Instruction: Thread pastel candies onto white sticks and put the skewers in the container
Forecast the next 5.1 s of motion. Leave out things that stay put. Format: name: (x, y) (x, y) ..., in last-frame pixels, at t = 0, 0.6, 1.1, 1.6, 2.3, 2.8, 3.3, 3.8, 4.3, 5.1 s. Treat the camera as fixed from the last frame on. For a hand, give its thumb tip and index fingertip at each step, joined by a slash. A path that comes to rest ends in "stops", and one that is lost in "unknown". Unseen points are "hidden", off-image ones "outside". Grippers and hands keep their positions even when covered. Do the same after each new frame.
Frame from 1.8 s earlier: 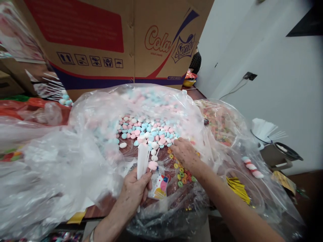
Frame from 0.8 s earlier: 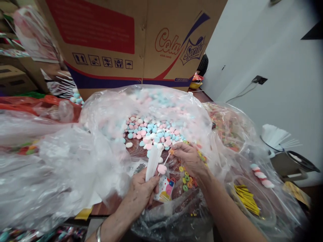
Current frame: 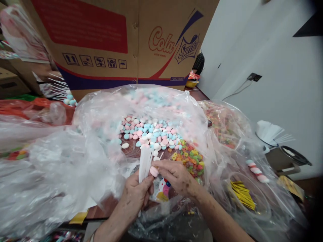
orange candy ring: (162, 157) (158, 162) (158, 162) (158, 162) (158, 162) (158, 162) (158, 162) (160, 163) (160, 163) (158, 162)
blue pastel candy: hidden (170, 152) (168, 156) (169, 157) (169, 156) (170, 155) (170, 153) (170, 151) (165, 149) (158, 156)
right hand: (159, 169)/(151, 165) (170, 153)/(167, 153) (172, 151)/(169, 151) (171, 155)/(166, 155) (170, 157)/(165, 157) (174, 150)/(171, 149) (170, 155)/(169, 159) (169, 149)/(169, 147) (166, 147)/(163, 144) (164, 159)/(154, 151)

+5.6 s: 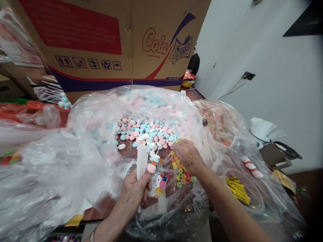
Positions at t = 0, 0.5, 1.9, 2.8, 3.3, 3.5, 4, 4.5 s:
right hand: (173, 150)/(170, 151) (171, 149)/(168, 150) (162, 163)/(151, 158) (169, 152)/(166, 154) (167, 147)/(160, 144) (168, 150)/(164, 152) (165, 152)/(164, 156) (164, 149)/(162, 149)

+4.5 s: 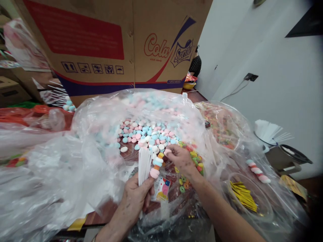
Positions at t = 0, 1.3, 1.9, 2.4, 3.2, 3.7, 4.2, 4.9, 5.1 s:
white skewer stick with candy: (155, 170) (156, 170) (155, 169) (163, 164) (260, 172) (245, 175) stops
orange candy ring: (156, 167) (156, 168) (155, 168) (163, 164) (213, 172) (246, 177) stops
blue pastel candy: (158, 162) (157, 164) (157, 164) (164, 159) (212, 167) (243, 173) stops
pink pastel candy: (168, 152) (160, 155) (160, 158) (167, 152) (254, 164) (239, 166) stops
left hand: (155, 174)/(151, 185) (159, 172)/(151, 184) (155, 172)/(149, 185) (157, 178)/(151, 195) (158, 177)/(155, 193) (156, 178)/(152, 189) (152, 175)/(150, 180) (153, 174)/(151, 176) (152, 174)/(149, 179)
right hand: (166, 152)/(165, 152) (163, 156)/(156, 152) (161, 163)/(154, 153) (166, 161)/(162, 149) (262, 168)/(253, 162) (171, 166)/(168, 168) (155, 169)/(159, 175) (166, 158)/(163, 160) (169, 158)/(165, 158)

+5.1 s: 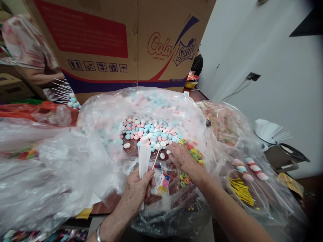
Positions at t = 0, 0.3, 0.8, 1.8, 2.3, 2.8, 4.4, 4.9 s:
bunch of white sticks: (144, 162) (144, 162) (144, 162) (148, 164) (147, 163) (146, 162) (152, 164) (150, 163)
white skewer stick: (156, 160) (156, 160) (157, 160) (159, 164) (156, 166) (157, 161) (163, 163) (160, 163)
white pastel candy: (163, 156) (162, 155) (161, 154) (164, 150) (159, 156) (156, 164) (161, 166) (159, 165)
orange candy ring: hidden hidden hidden hidden hidden hidden (169, 152) (164, 157)
right hand: (171, 154)/(166, 154) (165, 155)/(161, 155) (162, 155)/(158, 155) (165, 150)/(160, 146) (160, 161)/(151, 154) (179, 154)/(176, 157) (169, 154)/(167, 153) (167, 159)/(161, 158)

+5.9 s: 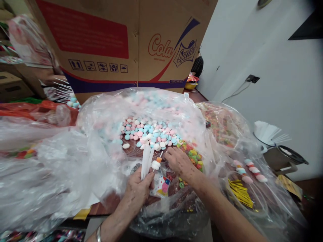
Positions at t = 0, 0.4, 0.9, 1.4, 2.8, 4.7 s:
white skewer stick: (157, 163) (156, 162) (157, 161) (156, 162) (163, 166) (157, 166)
orange candy ring: (159, 160) (158, 159) (158, 159) (158, 159) (165, 164) (156, 166)
pink pastel candy: (174, 146) (174, 146) (168, 161) (171, 166) (173, 155) (159, 164)
left hand: (155, 172)/(152, 175) (155, 171)/(152, 174) (155, 172)/(152, 175) (155, 171)/(151, 175) (159, 176)/(156, 181) (155, 173)/(152, 175)
right hand: (170, 158)/(166, 159) (170, 151)/(168, 155) (170, 161)/(169, 167) (175, 159)/(175, 162) (174, 154)/(172, 152) (160, 166)/(153, 159)

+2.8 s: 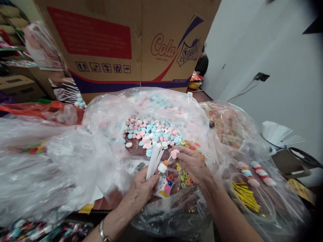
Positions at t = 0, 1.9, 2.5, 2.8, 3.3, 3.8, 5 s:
orange candy ring: (166, 163) (158, 165) (160, 165) (160, 165) (160, 165) (160, 164) (163, 167)
pink pastel candy: (175, 154) (161, 162) (163, 161) (163, 161) (163, 161) (163, 161) (165, 163)
yellow candy ring: hidden hidden hidden hidden hidden (176, 163) (170, 153)
right hand: (175, 153)/(173, 151) (162, 165)/(154, 158) (183, 159)/(182, 162) (182, 157)/(180, 158) (181, 164)/(176, 163) (177, 159)/(174, 162) (170, 154)/(171, 152)

